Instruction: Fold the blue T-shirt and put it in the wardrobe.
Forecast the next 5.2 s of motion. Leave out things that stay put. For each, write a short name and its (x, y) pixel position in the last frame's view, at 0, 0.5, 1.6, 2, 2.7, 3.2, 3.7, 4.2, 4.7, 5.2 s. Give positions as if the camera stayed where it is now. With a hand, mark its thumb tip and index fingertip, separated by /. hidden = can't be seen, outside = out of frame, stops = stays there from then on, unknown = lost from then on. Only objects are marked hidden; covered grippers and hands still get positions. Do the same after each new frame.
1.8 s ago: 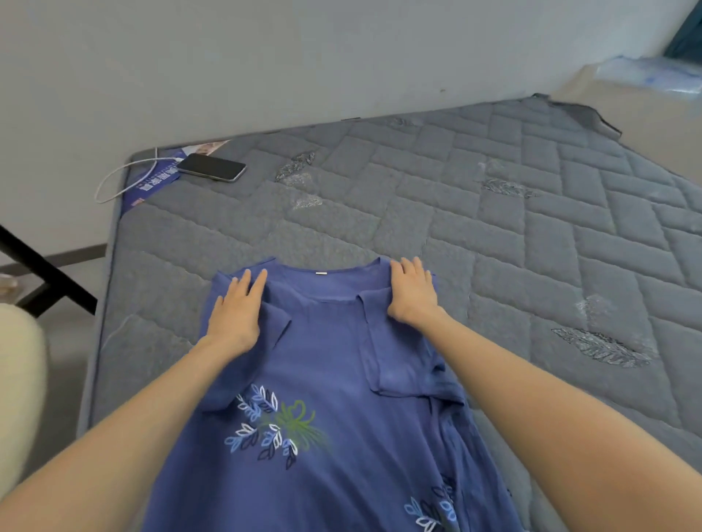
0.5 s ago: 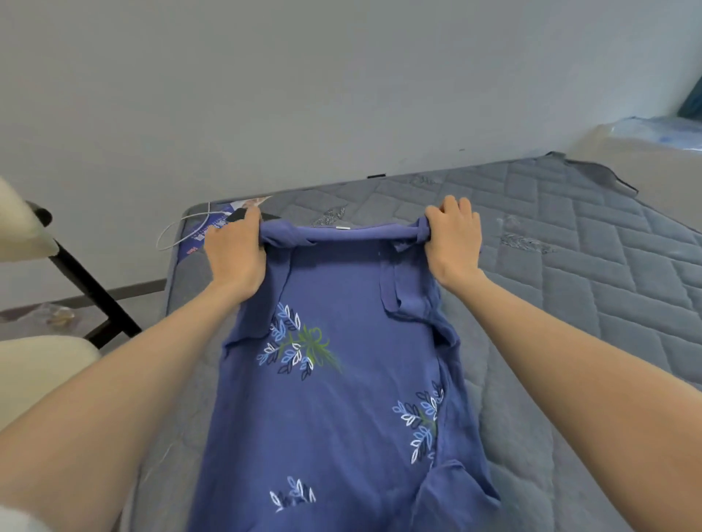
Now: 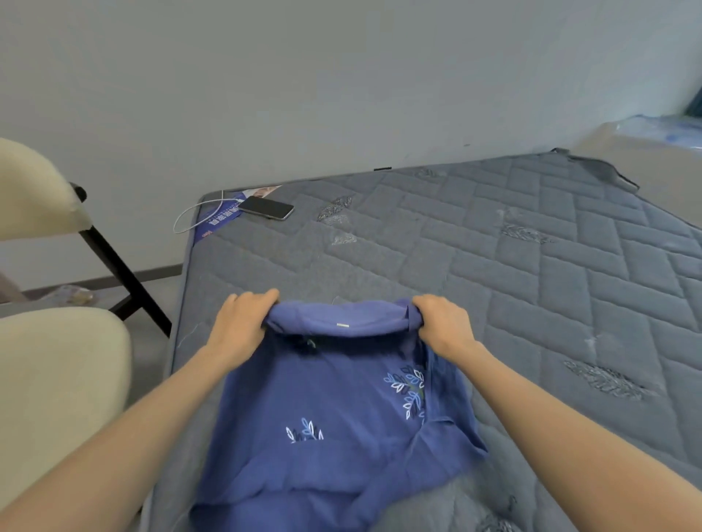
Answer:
blue T-shirt with leaf print: (340, 400) (337, 421) (339, 401) (341, 402) (333, 371) (320, 203) (324, 329) (325, 367) (318, 333) (321, 360)
left hand: (255, 323)/(267, 309) (247, 420)/(264, 421) (245, 311)/(244, 320) (278, 308)/(267, 291) (257, 288)/(259, 287) (189, 157)/(197, 153) (202, 240)/(156, 242) (224, 282)/(223, 273) (223, 247)/(231, 242) (215, 315)/(236, 304)
right hand: (429, 324)/(418, 316) (419, 400)/(408, 385) (431, 317)/(443, 314) (420, 319)/(419, 304) (411, 287)/(408, 277) (459, 176)/(450, 162) (482, 211)/(476, 201) (442, 267)/(430, 256) (416, 246)/(405, 241) (410, 316)/(400, 304)

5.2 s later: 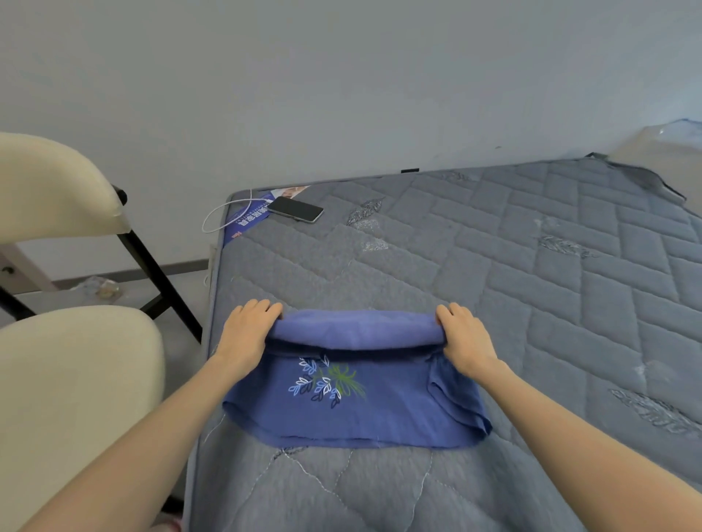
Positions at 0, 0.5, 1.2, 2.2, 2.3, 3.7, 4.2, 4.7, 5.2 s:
blue T-shirt with leaf print: (356, 375) (358, 383) (351, 385) (351, 385) (351, 385) (332, 391) (333, 391) (306, 306) (290, 260)
left hand: (255, 327)/(275, 316) (259, 393)/(290, 352) (318, 393)/(324, 354) (270, 366)/(260, 341) (255, 372)/(238, 348) (293, 447)/(280, 383) (272, 422)/(271, 376) (220, 275)/(243, 250) (211, 273)/(248, 247)
right hand: (453, 336)/(443, 324) (466, 402)/(456, 397) (393, 382)/(385, 366) (415, 365)/(419, 337) (386, 359)/(387, 333) (301, 342)/(321, 346) (295, 337)/(305, 345) (307, 210)/(305, 217) (344, 233)/(342, 232)

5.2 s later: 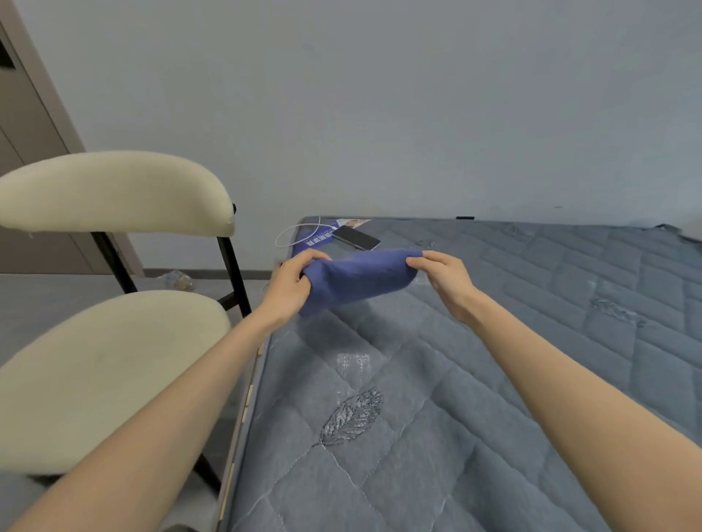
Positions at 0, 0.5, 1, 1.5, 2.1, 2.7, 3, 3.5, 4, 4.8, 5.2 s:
blue T-shirt with leaf print: (360, 277) (364, 415) (365, 405) (350, 401) (344, 402) (344, 402) (347, 400) (326, 395) (144, 407) outside hidden
left hand: (300, 277)/(330, 261) (322, 459)/(335, 462) (319, 388)/(325, 407) (311, 376)/(312, 383) (307, 369)/(287, 351) (318, 389)/(296, 371) (318, 388)/(308, 402) (284, 373)/(282, 375) (71, 392)/(90, 387) outside unknown
right hand: (406, 263)/(405, 262) (425, 407)/(427, 414) (394, 376)/(393, 357) (377, 367)/(386, 346) (366, 362)/(362, 344) (370, 379)/(372, 356) (370, 372)/(374, 353) (356, 357)/(359, 340) (193, 339)/(195, 313) outside unknown

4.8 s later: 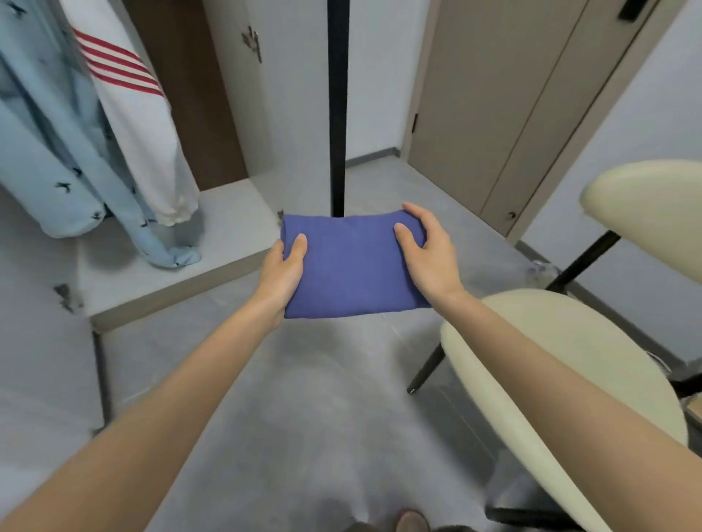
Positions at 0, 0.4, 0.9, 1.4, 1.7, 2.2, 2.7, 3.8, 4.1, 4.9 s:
blue T-shirt with leaf print: (353, 265) (181, 18) hidden hidden outside outside outside outside outside outside
left hand: (301, 233)/(307, 233) outside unknown
right hand: (400, 224)/(401, 202) outside unknown

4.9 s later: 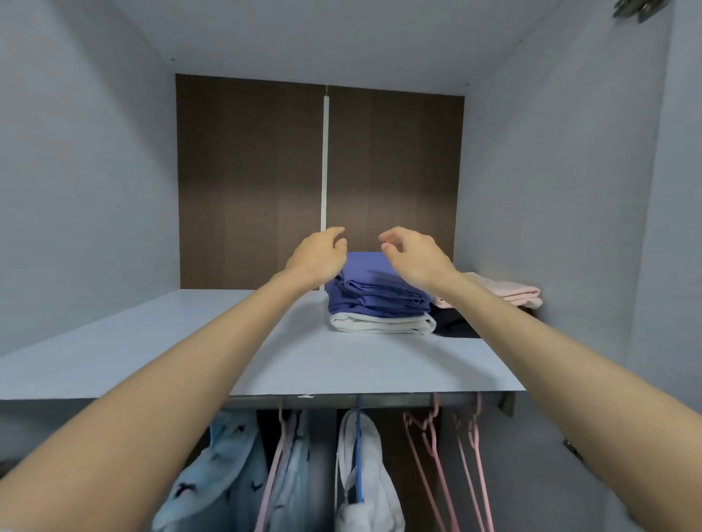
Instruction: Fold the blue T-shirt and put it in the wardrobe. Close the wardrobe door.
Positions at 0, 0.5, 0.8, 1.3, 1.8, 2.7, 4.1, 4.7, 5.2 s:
plain white wardrobe door: outside outside outside outside outside outside (157, 477) (154, 472) (152, 452)
left hand: (340, 237)/(341, 223) (322, 309)/(313, 267) outside/(217, 436) unknown
right hand: (387, 242)/(380, 235) (424, 318)/(403, 297) outside/(421, 495) unknown

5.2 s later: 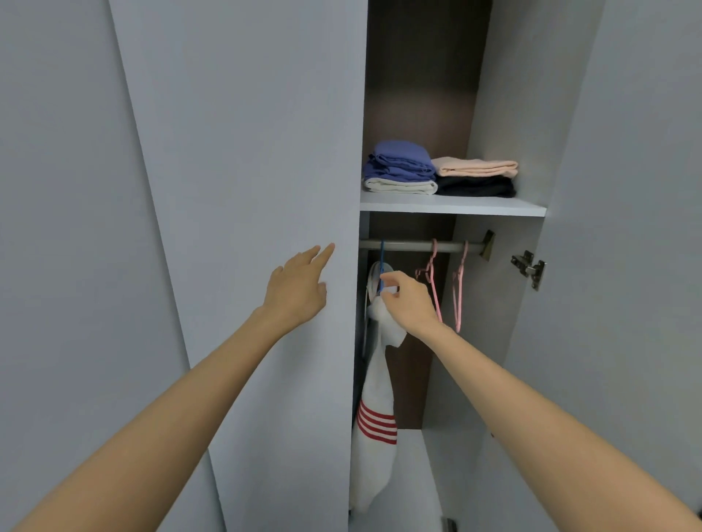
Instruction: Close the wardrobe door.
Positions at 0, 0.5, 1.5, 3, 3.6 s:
white wardrobe door with black handle: (620, 274) (620, 274) (573, 299) (470, 260) (474, 258)
left hand: (320, 279)/(327, 238) (382, 329)/(385, 266) outside (376, 294)/(334, 239) (368, 276)/(326, 232)
right hand: (386, 290)/(382, 273) (486, 328)/(478, 292) outside (363, 238)/(368, 236) (357, 226)/(362, 226)

